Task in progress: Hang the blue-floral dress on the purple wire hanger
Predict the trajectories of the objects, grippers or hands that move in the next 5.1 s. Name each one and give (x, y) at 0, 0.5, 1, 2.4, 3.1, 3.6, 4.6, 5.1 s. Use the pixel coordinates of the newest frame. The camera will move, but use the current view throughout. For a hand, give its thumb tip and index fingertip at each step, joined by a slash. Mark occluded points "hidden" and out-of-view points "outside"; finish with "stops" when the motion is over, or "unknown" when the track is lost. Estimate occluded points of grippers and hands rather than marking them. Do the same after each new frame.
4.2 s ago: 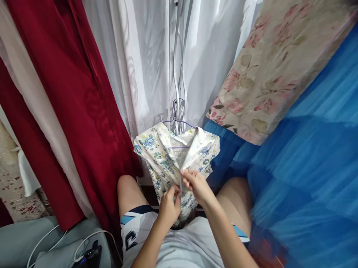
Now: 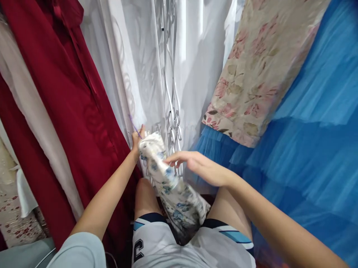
white dress with blue floral print: (168, 182) (145, 201) (179, 175) (188, 176) (185, 181) (177, 168) (202, 210) (190, 197)
purple wire hanger: (138, 134) (157, 150) (179, 133) (179, 140) stops
left hand: (149, 127)/(146, 137) (184, 143)/(185, 138) unknown
right hand: (185, 157)/(172, 157) (185, 172)/(185, 148) (205, 152)/(203, 128) (185, 184)/(189, 194) (186, 142)/(189, 148) (176, 167)/(179, 174) (200, 184)/(200, 187) (199, 157)/(201, 157)

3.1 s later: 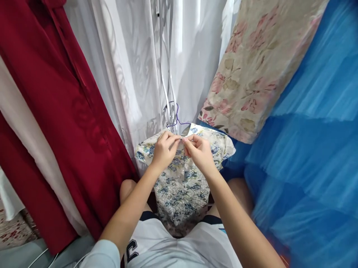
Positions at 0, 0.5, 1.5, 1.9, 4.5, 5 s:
white dress with blue floral print: (182, 179) (174, 166) (198, 207) (186, 194) hidden hidden
left hand: (180, 142)/(183, 138) (129, 142)/(130, 143) (193, 195)/(193, 191) (147, 183)/(145, 183) unknown
right hand: (183, 139)/(185, 145) (172, 165)/(176, 171) (197, 181)/(197, 184) (195, 154)/(198, 154) (220, 249)/(198, 221) (207, 230)/(195, 225)

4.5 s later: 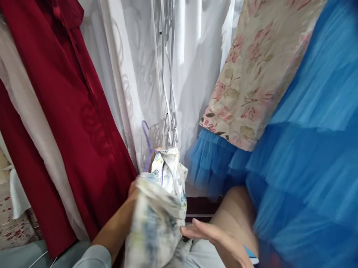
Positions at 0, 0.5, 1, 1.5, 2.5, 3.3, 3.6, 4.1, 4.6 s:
white dress with blue floral print: hidden hidden (166, 182) (168, 184) (167, 177) (170, 172) (179, 184) (188, 207) (205, 206)
right hand: (212, 254)/(193, 226) (204, 237)/(192, 232) (191, 211)/(186, 209) (179, 197)/(185, 207) (171, 148)/(171, 154) (163, 168)/(167, 174) (187, 174)/(189, 183) (181, 181)/(178, 184) (230, 170)/(230, 177)

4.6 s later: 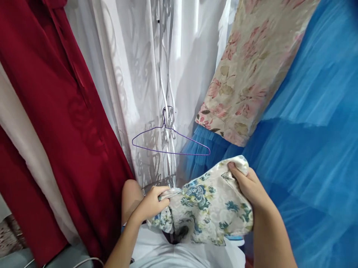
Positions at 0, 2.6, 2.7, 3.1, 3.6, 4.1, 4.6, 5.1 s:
white dress with blue floral print: (204, 205) (156, 200) (171, 180) (172, 176) (173, 179) (173, 178) (179, 175) (177, 173)
purple wire hanger: (169, 140) (173, 164) (187, 137) (180, 136) (177, 139) stops
left hand: (166, 202)/(167, 205) (170, 156)/(170, 149) unknown
right hand: (228, 167)/(227, 175) (195, 176)/(196, 152) (207, 160)/(209, 144) (204, 149)/(200, 131) (175, 183)/(176, 187) (177, 187)/(178, 192) (179, 195)/(183, 202) (184, 182)/(188, 192)

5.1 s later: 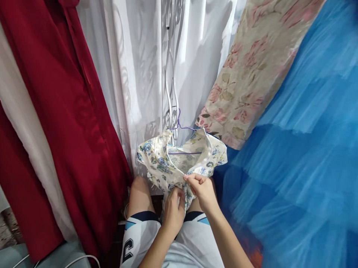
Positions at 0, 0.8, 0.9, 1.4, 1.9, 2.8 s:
white dress with blue floral print: (179, 170) (180, 171) (181, 177) (175, 174) (182, 180) (204, 192)
left hand: (184, 195)/(185, 195) (181, 183)/(183, 182) (173, 163)/(175, 157) (148, 127)/(150, 130) (148, 159)/(147, 162) (207, 173)/(214, 175)
right hand: (186, 178)/(190, 188) (180, 139)/(182, 146) (180, 143)/(182, 150) (179, 158)/(181, 162) (183, 179)/(184, 181) (205, 187)/(198, 180)

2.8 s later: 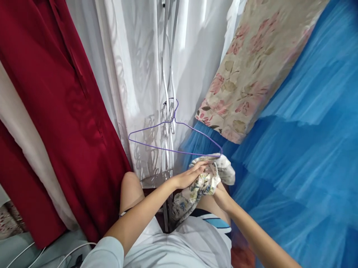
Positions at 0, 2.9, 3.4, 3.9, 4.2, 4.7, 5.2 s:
white dress with blue floral print: (201, 186) hidden hidden (163, 169) (161, 171) (168, 167) (167, 165)
purple wire hanger: (175, 138) hidden hidden (170, 131) stops
right hand: (202, 182)/(195, 174) (270, 261)/(207, 220) (232, 237)/(194, 217) (179, 184)/(178, 185) (172, 183)/(175, 192) (169, 175)/(172, 185) (167, 134)/(168, 141)

